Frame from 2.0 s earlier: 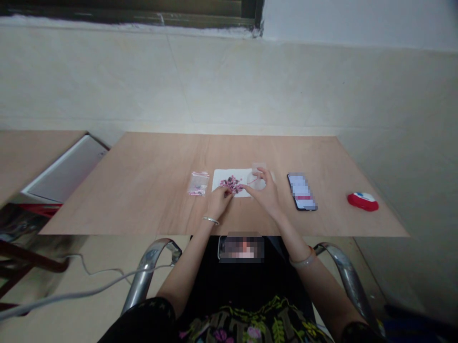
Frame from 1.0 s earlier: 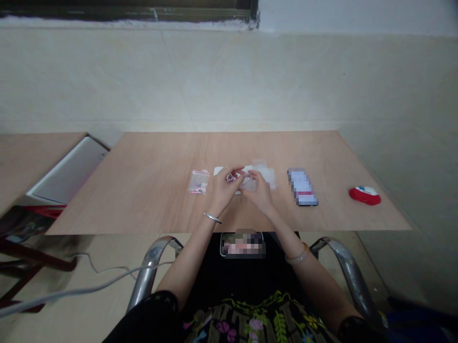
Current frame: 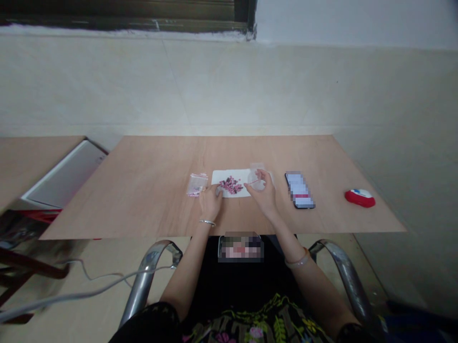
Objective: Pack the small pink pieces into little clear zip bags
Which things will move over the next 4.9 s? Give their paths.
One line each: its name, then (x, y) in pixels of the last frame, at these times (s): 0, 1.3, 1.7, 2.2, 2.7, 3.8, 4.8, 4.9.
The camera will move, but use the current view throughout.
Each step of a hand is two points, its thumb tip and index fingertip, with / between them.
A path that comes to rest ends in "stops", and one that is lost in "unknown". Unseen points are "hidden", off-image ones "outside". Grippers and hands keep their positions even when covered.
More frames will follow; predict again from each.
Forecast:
small clear zip bag: (256, 181) (249, 185) (248, 184) (256, 180) (259, 178) (254, 181) (247, 185) (246, 185)
left hand: (221, 191)/(221, 185) (242, 177)/(243, 169) (237, 177)/(238, 172) (231, 193)/(230, 191) (234, 188)/(233, 190) (230, 193)/(229, 194) (241, 181)/(242, 174) (239, 181)/(239, 175)
right hand: (247, 184)/(257, 171) (240, 188)/(248, 172) (241, 188)/(249, 172) (245, 183)/(255, 170) (250, 179)/(259, 168) (244, 183)/(251, 172) (238, 190)/(243, 176) (238, 190)/(244, 175)

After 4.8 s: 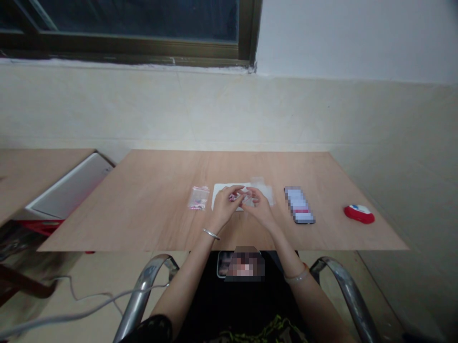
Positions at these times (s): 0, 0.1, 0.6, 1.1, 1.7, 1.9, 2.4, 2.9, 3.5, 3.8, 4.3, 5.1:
small clear zip bag: (248, 199) (248, 199) (253, 195) (255, 194) (251, 196) (253, 195) (254, 189) (252, 189) (254, 190) stops
left hand: (243, 195)/(244, 189) (241, 194)/(241, 189) (234, 205)/(233, 204) (236, 203)/(236, 204) (242, 192)/(243, 192) (235, 192)/(235, 191) (231, 203)/(230, 203) (232, 205)/(232, 205) (233, 189)/(231, 184) (248, 187)/(249, 180) (236, 187)/(236, 186) (237, 200)/(235, 200)
right hand: (239, 203)/(245, 190) (240, 203)/(246, 189) (243, 199)/(251, 187) (244, 198)/(252, 186) (241, 201)/(249, 187) (242, 199)/(250, 186) (244, 192)/(254, 179) (241, 195)/(247, 179) (244, 197)/(249, 179) (244, 200)/(247, 181) (244, 199)/(248, 180) (247, 196)/(250, 177)

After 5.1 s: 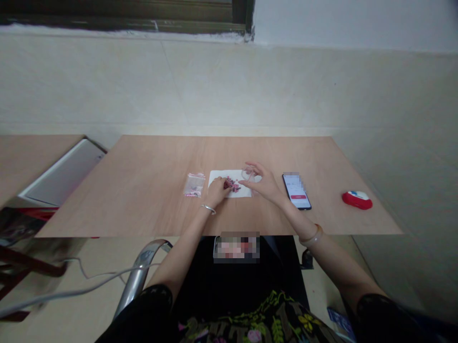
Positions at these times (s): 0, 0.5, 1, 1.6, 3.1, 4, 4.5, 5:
left hand: (232, 187)/(230, 187) (233, 187)/(230, 187) (234, 181)/(231, 183) (250, 172)/(248, 173) (243, 169)/(237, 172) (236, 168)/(235, 168) stops
right hand: (241, 183)/(245, 163) (241, 182)/(245, 163) (241, 182)/(245, 163) (242, 181)/(247, 163) (249, 168)/(246, 168) (250, 167)/(251, 167) stops

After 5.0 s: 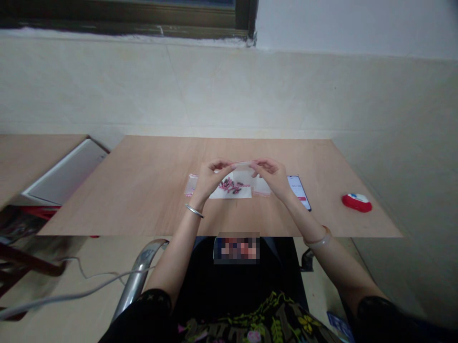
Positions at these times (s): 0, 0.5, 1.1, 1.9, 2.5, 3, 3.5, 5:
small clear zip bag: (242, 176) (245, 177) (248, 178) (249, 178) (250, 176) (249, 178) (249, 175) (193, 183)
left hand: (236, 167)/(235, 167) (241, 165)/(240, 166) (248, 167)/(249, 168) (250, 166)/(250, 170) (247, 165)/(245, 167) (249, 166)/(248, 168) (248, 164)/(246, 166) (190, 171)/(190, 174)
right hand: (253, 166)/(252, 165) (254, 165)/(253, 165) (252, 166)/(252, 167) (252, 166)/(251, 166) (253, 164)/(254, 164) (251, 167)/(250, 166) (252, 165)/(250, 165) (203, 175)/(200, 175)

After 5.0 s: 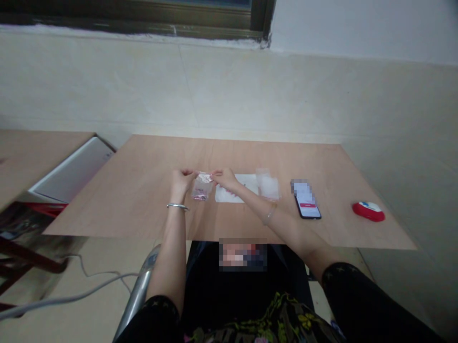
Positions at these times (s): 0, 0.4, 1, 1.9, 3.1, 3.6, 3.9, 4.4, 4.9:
small clear zip bag: (269, 188) (269, 188) (269, 188) (269, 188) (277, 191) (269, 185) (268, 179) (263, 176) (272, 163)
left hand: (199, 173)/(199, 176) (197, 175)/(197, 176) (197, 179)/(195, 179) (202, 180)/(198, 175) (278, 186)/(282, 186) (267, 177)/(272, 177) (263, 177)/(267, 174) (255, 172)/(258, 169) (238, 185)/(238, 184)
right hand: (212, 177)/(209, 178) (212, 179)/(207, 177) (210, 187)/(205, 183) (219, 183)/(215, 176) (285, 186)/(282, 184) (270, 179)/(276, 172) (259, 187)/(268, 164) (254, 182)/(260, 163) (260, 167)/(273, 148)

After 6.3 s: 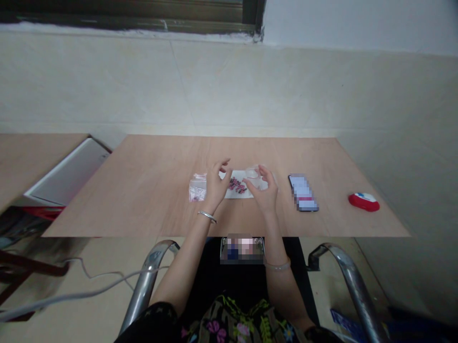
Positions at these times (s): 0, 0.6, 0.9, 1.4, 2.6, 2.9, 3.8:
left hand: (232, 171)/(231, 162) (232, 188)/(235, 187) (232, 189)/(234, 190) (233, 189)/(235, 189) (235, 186)/(237, 185) (235, 186)/(238, 184) (240, 191)/(240, 190)

